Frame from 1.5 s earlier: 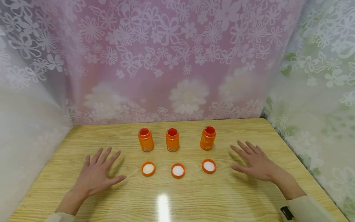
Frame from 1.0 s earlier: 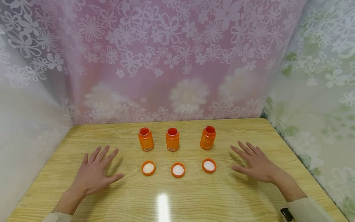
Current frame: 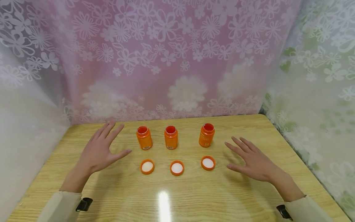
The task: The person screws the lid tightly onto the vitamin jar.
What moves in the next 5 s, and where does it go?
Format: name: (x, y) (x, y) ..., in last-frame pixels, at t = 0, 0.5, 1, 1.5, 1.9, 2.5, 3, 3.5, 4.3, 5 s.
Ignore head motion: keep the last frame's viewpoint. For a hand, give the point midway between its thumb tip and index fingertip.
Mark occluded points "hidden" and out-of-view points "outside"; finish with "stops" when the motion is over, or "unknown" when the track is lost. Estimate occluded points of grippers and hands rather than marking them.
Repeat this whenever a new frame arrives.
left hand: (130, 138) (151, 127) (176, 123) (198, 120) (205, 125) (210, 130) stops

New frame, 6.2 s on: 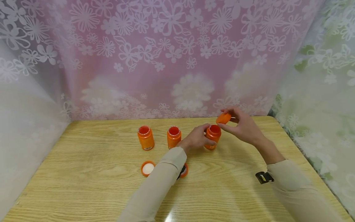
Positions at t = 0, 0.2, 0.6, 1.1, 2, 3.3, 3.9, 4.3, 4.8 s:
orange jar lid with white liner: (224, 118) (221, 119) (218, 122) (217, 125) (215, 128) stops
right hand: (224, 121) (223, 122) (217, 123) (218, 127) (217, 131) stops

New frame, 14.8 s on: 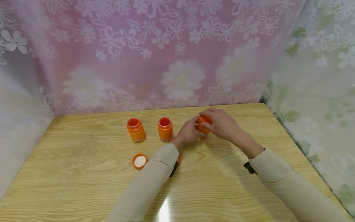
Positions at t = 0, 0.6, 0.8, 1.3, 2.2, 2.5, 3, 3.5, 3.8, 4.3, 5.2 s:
orange jar lid with white liner: (179, 160) (179, 160) (179, 160) (179, 160) (179, 160) (179, 160) (179, 160) (179, 160) (169, 162) stops
left hand: (210, 126) (201, 116) (193, 112) (171, 114) (165, 128) (168, 129) (170, 127) stops
right hand: (204, 120) (207, 111) (205, 111) (191, 121) (180, 142) (178, 147) (176, 156) (172, 161) stops

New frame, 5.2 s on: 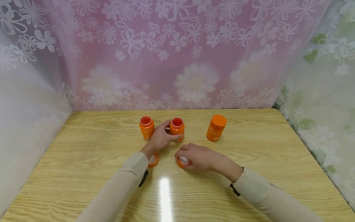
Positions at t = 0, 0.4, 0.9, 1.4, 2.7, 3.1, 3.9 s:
orange jar lid with white liner: (184, 161) (189, 150) (192, 132) (188, 115) (177, 117) (177, 120) (176, 121)
right hand: (183, 162) (188, 152) (191, 134) (186, 117) (180, 120) (180, 123) (179, 117)

